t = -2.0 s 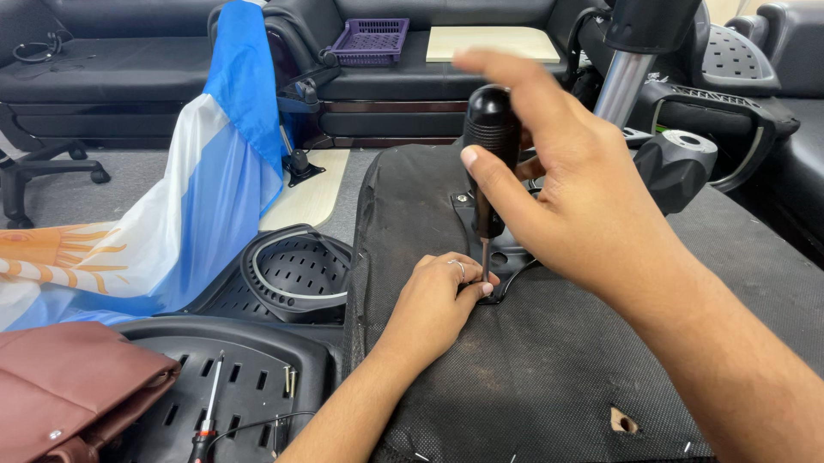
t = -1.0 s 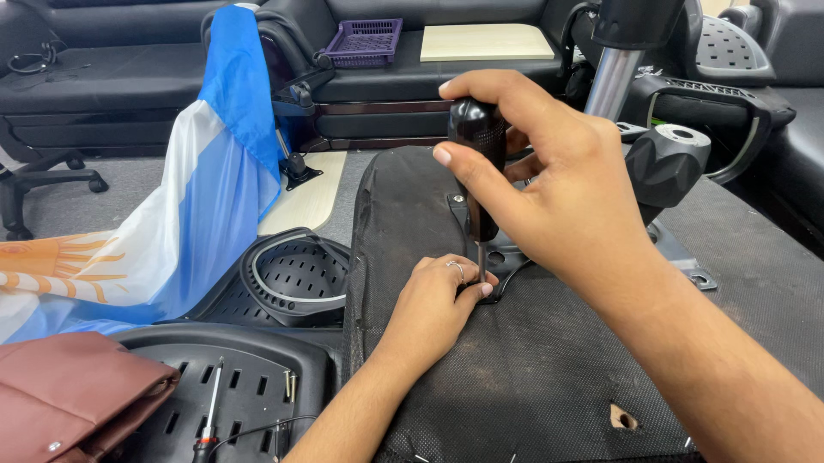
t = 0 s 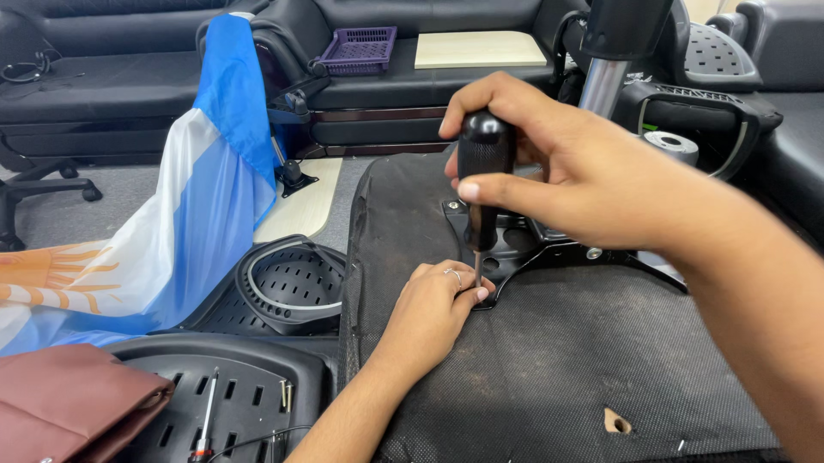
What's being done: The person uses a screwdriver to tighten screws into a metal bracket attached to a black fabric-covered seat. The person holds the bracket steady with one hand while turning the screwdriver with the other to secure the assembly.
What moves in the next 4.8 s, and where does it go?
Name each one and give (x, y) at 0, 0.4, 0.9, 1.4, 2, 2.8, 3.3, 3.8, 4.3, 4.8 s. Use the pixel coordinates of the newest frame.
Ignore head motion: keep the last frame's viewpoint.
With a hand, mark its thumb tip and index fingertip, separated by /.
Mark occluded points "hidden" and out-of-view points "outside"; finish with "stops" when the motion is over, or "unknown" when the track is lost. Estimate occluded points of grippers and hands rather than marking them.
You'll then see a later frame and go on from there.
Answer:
black-handled screwdriver: (483, 203) (480, 202) (473, 202) (483, 191) (496, 191) (498, 193) (476, 200) (495, 193) (483, 192) (487, 192)
right hand: (460, 195)/(441, 135) (449, 160)/(486, 91) (466, 213)/(435, 120) (471, 151)/(470, 61) (479, 136)/(512, 81) (467, 141)/(497, 85) (472, 170)/(441, 91) (471, 148)/(496, 86) (464, 139)/(467, 101) (448, 150)/(476, 105)

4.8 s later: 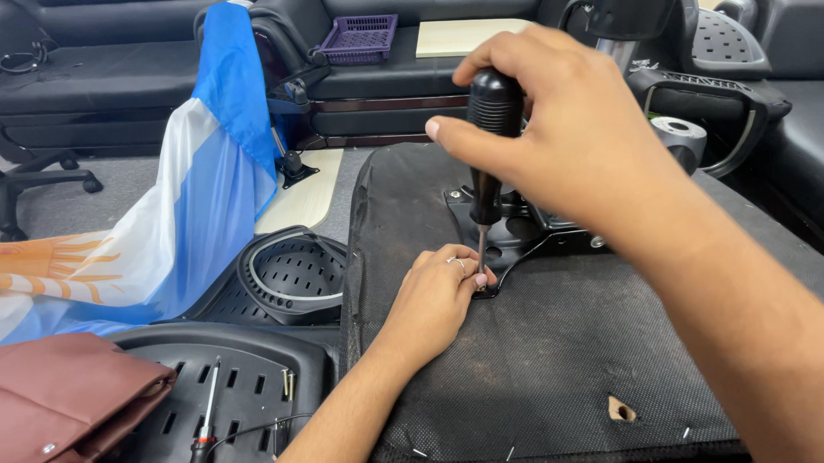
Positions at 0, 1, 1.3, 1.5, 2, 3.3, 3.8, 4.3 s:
black-handled screwdriver: (488, 177) (469, 175) (481, 176) (509, 172) (480, 172) (463, 175) (455, 177) (466, 177)
left hand: (481, 276)/(489, 282) (475, 274)/(485, 282) (478, 275)/(484, 280) (481, 279)/(485, 280) (477, 273)/(485, 285) (477, 258)/(481, 251) (476, 260)/(480, 252) (469, 260)/(481, 255)
right hand: (449, 134)/(477, 87) (417, 64)/(442, 105) (462, 34)/(459, 81) (528, 23)/(511, 77) (445, 46)/(454, 83) (395, 40)/(398, 90) (402, 53)/(421, 105) (435, 51)/(433, 88)

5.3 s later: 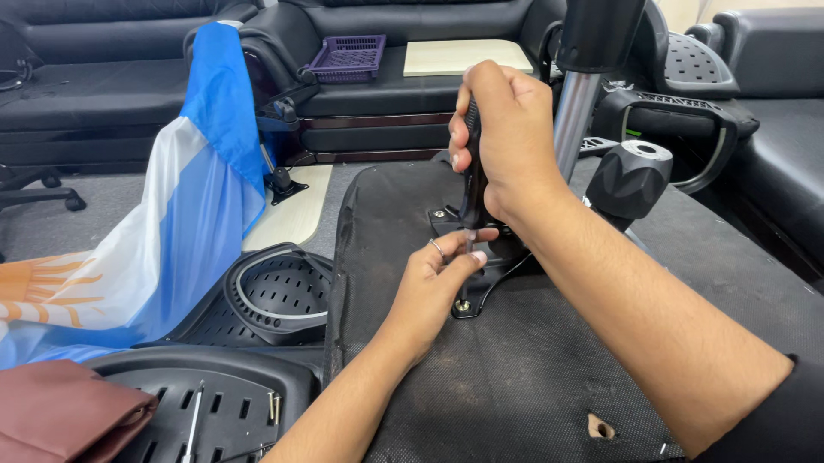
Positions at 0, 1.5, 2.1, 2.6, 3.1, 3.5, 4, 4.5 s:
black-handled screwdriver: (472, 201) (493, 195) (471, 197) (479, 196) (468, 196) (472, 196) (459, 194) (470, 197)
left hand: (477, 259)/(493, 244) (485, 254)/(490, 249) (477, 253)/(483, 254) (478, 256)/(486, 257) (473, 256)/(484, 259) (475, 254)/(487, 257) (469, 253)/(484, 261) (480, 245)/(488, 249)
right hand: (472, 74)/(465, 109) (473, 151)/(497, 112) (464, 163)/(441, 100) (452, 150)/(477, 98) (461, 152)/(440, 92) (445, 141)/(470, 92) (464, 168)/(449, 72) (445, 152)/(468, 86)

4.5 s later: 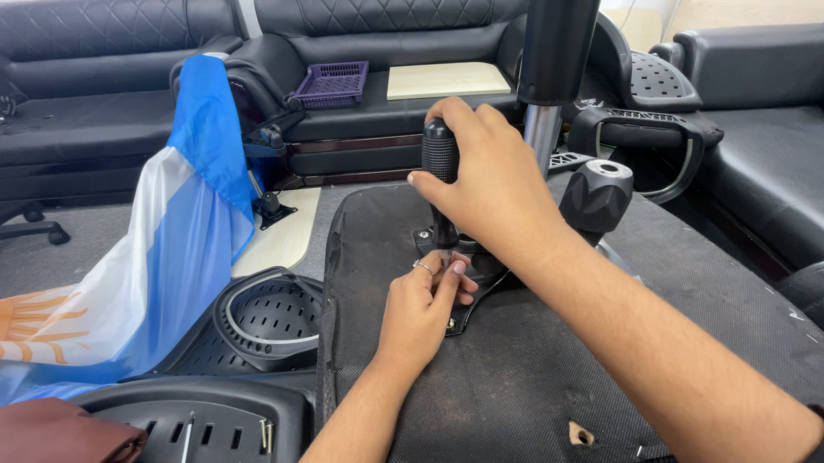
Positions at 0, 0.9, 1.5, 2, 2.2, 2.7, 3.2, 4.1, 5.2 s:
right hand: (415, 176)/(433, 114) (422, 191)/(427, 122) (430, 166)/(430, 99) (427, 171)/(422, 112) (424, 178)/(432, 115) (432, 173)/(456, 119) (424, 166)/(427, 111) (429, 161)/(414, 105) (424, 175)/(403, 107)

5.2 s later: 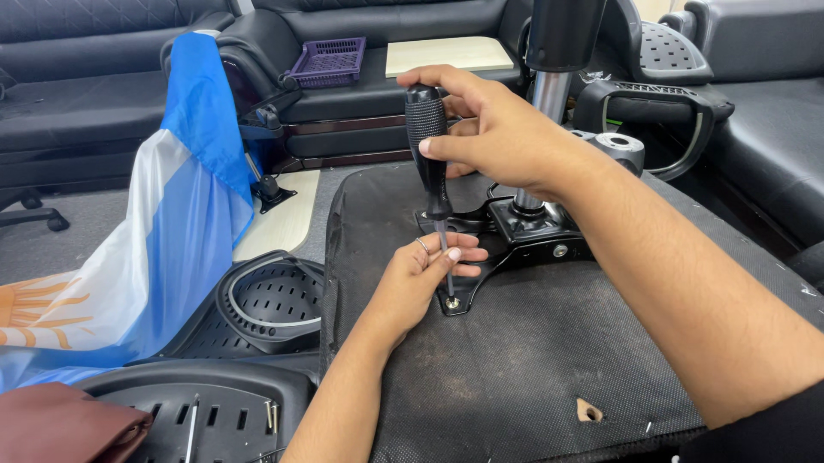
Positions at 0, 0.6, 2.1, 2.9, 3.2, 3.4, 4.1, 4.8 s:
black-handled screwdriver: (435, 190) (448, 188) (454, 185) (441, 183) (453, 183) (446, 183) (440, 185) (450, 184)
left hand: (459, 249)/(474, 241) (463, 251)/(479, 243) (463, 251)/(462, 236) (453, 244)/(456, 235) (457, 245)/(462, 238) (456, 245)/(464, 241) stops
right hand: (424, 151)/(401, 80) (422, 146)/(450, 82) (430, 140)/(453, 85) (428, 151)/(431, 80) (429, 137)/(459, 75) (436, 155)/(442, 78) (421, 153)/(426, 82) (445, 147)/(422, 70)

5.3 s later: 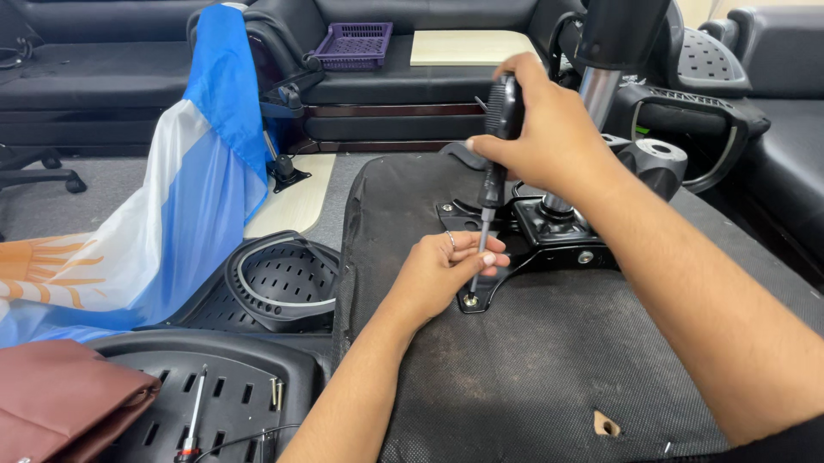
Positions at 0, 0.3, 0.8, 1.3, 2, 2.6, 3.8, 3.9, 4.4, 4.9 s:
left hand: (489, 258)/(498, 247) (493, 257)/(502, 244) (487, 256)/(500, 249) (486, 256)/(498, 249) (486, 260)/(502, 256) (487, 269)/(474, 261) (485, 270)/(476, 265) stops
right hand: (478, 150)/(504, 86) (483, 141)/(528, 79) (477, 52)/(474, 87) (457, 73)/(479, 96) (466, 36)/(469, 90) (507, 45)/(504, 81) (511, 44)/(500, 87) (476, 53)/(479, 94) (456, 53)/(488, 90) (503, 42)/(482, 100)

